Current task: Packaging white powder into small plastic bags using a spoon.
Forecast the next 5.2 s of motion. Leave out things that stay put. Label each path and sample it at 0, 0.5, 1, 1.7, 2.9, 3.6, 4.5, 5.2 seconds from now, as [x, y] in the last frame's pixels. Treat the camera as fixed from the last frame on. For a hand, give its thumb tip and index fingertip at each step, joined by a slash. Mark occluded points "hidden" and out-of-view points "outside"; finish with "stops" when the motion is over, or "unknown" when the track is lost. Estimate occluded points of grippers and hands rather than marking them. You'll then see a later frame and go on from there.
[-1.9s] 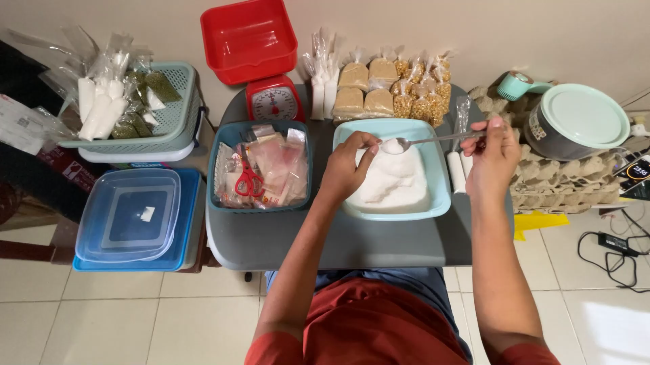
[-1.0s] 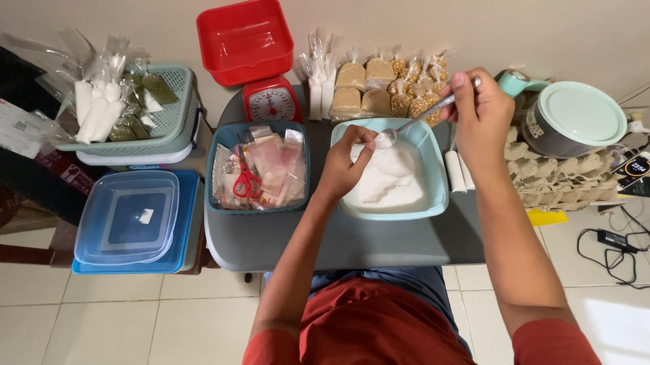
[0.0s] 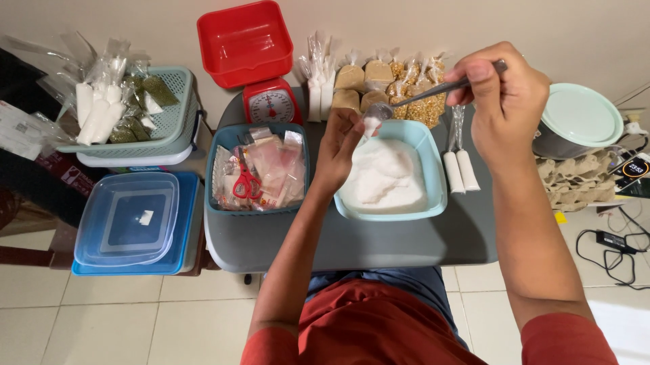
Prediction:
long metal spoon: [435, 91] [445, 86] [457, 110] [438, 153] [447, 157] [447, 147] [437, 145] [436, 132]
narrow clear plastic bag: [362, 137] [345, 138] [318, 148] [347, 165] stops
left hand: [359, 125]/[357, 127] [338, 119]/[339, 119] [301, 113]/[304, 110] [383, 147]/[380, 147] [379, 150]/[378, 148] [378, 149]/[376, 151] [381, 152]/[380, 149] [384, 156]/[381, 153]
right hand: [480, 58]/[459, 75] [511, 57]/[482, 67] [522, 89]/[504, 99] [474, 149]/[455, 154] [509, 153]/[489, 153] [512, 133]/[495, 138] [503, 126]/[480, 131] [480, 91]/[461, 113]

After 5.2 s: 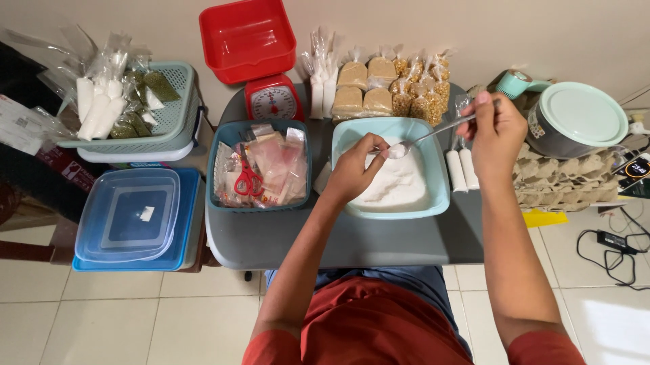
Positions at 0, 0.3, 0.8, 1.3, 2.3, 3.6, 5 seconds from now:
long metal spoon: [439, 131] [436, 122] [433, 117] [430, 117] [469, 113] [430, 152] [437, 170]
narrow clear plastic bag: [349, 165] [349, 164] [350, 163] [348, 162] [335, 143] [323, 149] [348, 163]
left hand: [386, 154]/[383, 151] [383, 150]/[383, 148] [382, 147]/[381, 146] [379, 145]/[377, 142] [335, 112]/[334, 119] [313, 116]/[318, 114] [387, 142]/[386, 138]
right hand: [485, 89]/[465, 111] [467, 81]/[452, 108] [459, 78]/[443, 104] [461, 85]/[442, 107] [545, 91]/[515, 103] [476, 134]/[457, 142] [483, 161]/[463, 169]

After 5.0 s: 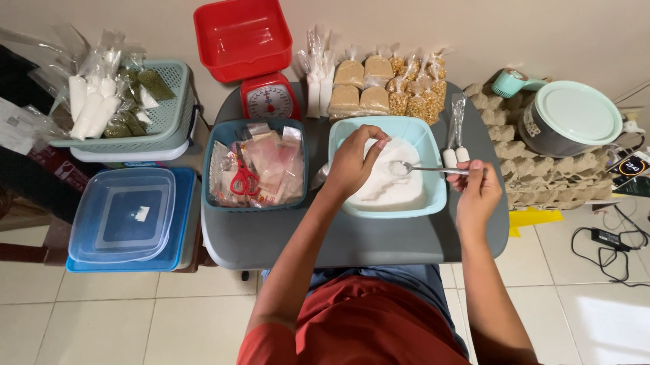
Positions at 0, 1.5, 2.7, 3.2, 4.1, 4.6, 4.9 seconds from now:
long metal spoon: [434, 169] [462, 139] [465, 143] [463, 144] [446, 142] [444, 126] [445, 119]
left hand: [384, 142]/[383, 137] [386, 151]/[386, 149] [387, 151]/[388, 154] [388, 152]/[388, 153] [390, 154]/[390, 154] [389, 147]/[388, 150] [385, 144]/[383, 144]
right hand: [480, 160]/[460, 168] [523, 123]/[503, 130] [530, 125]/[511, 133] [526, 125]/[509, 133] [501, 111]/[479, 126] [482, 90]/[469, 110] [485, 83]/[470, 104]

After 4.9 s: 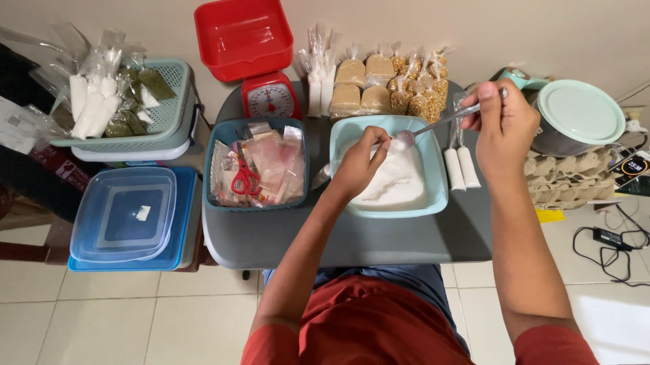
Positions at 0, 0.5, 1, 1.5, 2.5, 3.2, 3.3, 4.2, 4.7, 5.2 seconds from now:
long metal spoon: [448, 119] [478, 116] [434, 165] [424, 165] [467, 140] [461, 136] [461, 138] [468, 142] [422, 158] [432, 155]
narrow clear plastic bag: [348, 162] [347, 160] [346, 161] [346, 160] [347, 160] [347, 160] [347, 160] [347, 161] [344, 146] [322, 137]
left hand: [387, 144]/[385, 144] [378, 134]/[380, 135] [382, 135]/[381, 133] [383, 138]/[382, 134] [384, 141]/[384, 140] [385, 144]/[386, 143] [387, 143]/[386, 144] [387, 145]/[387, 145] [355, 115]/[358, 116] [325, 101]/[325, 99]
right hand: [489, 82]/[473, 103] [545, 94]/[522, 104] [469, 156]/[452, 163] [462, 157]/[445, 165] [534, 124]/[517, 129] [528, 118]/[508, 126] [529, 120]/[509, 128] [528, 124]/[510, 130] [462, 159]/[444, 161] [480, 155]/[458, 156]

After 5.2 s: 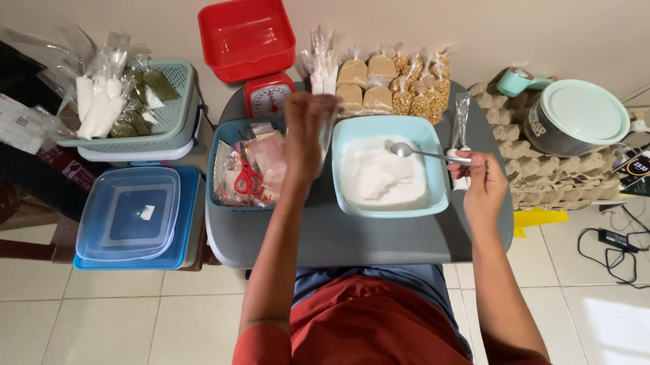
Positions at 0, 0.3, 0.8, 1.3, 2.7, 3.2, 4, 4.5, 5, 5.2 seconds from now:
long metal spoon: [434, 155] [438, 161] [438, 168] [429, 169] [448, 138] [442, 139] [444, 122] [444, 88] stops
narrow clear plastic bag: [324, 137] [339, 156] [339, 157] [340, 156] [339, 157] [341, 157] [344, 155] [349, 148] stops
left hand: [326, 102]/[327, 99] [377, 139]/[376, 136] [379, 144]/[377, 139] [378, 144]/[376, 138] [379, 147]/[379, 144] [383, 148]/[379, 141] [385, 140]/[386, 142] [384, 129]/[382, 134] stops
right hand: [482, 155]/[460, 156] [491, 157]/[468, 158] [486, 162]/[467, 165] [465, 164]/[448, 167] [511, 125]/[487, 132] [502, 119]/[479, 124] [503, 82]/[487, 94] [480, 38]/[462, 63] stops

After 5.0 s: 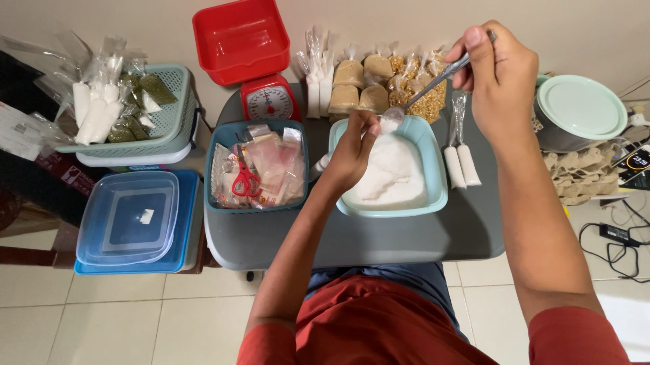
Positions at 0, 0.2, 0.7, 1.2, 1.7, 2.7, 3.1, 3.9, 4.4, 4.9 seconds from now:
long metal spoon: [435, 82] [434, 83] [437, 87] [446, 123] [417, 161] [425, 160] stops
narrow clear plastic bag: [345, 145] [345, 145] [341, 145] [317, 138] [315, 141] [314, 148] [318, 137] [350, 137] stops
left hand: [375, 126]/[374, 129] [376, 127]/[375, 130] [363, 124]/[364, 124] [301, 101]/[305, 103] [296, 106]/[304, 103] [332, 154]/[317, 129] [325, 127]/[332, 131] [357, 124]/[377, 132] [352, 128]/[375, 124] [357, 130]/[377, 121]
right hand: [475, 28]/[454, 56] [474, 31]/[453, 59] [488, 45]/[462, 63] [508, 98]/[487, 103] [443, 146]/[457, 138] [317, 130]/[318, 127] [316, 114]/[319, 107] [377, 172]/[376, 156] [399, 154]/[401, 147] [398, 155]/[399, 147]

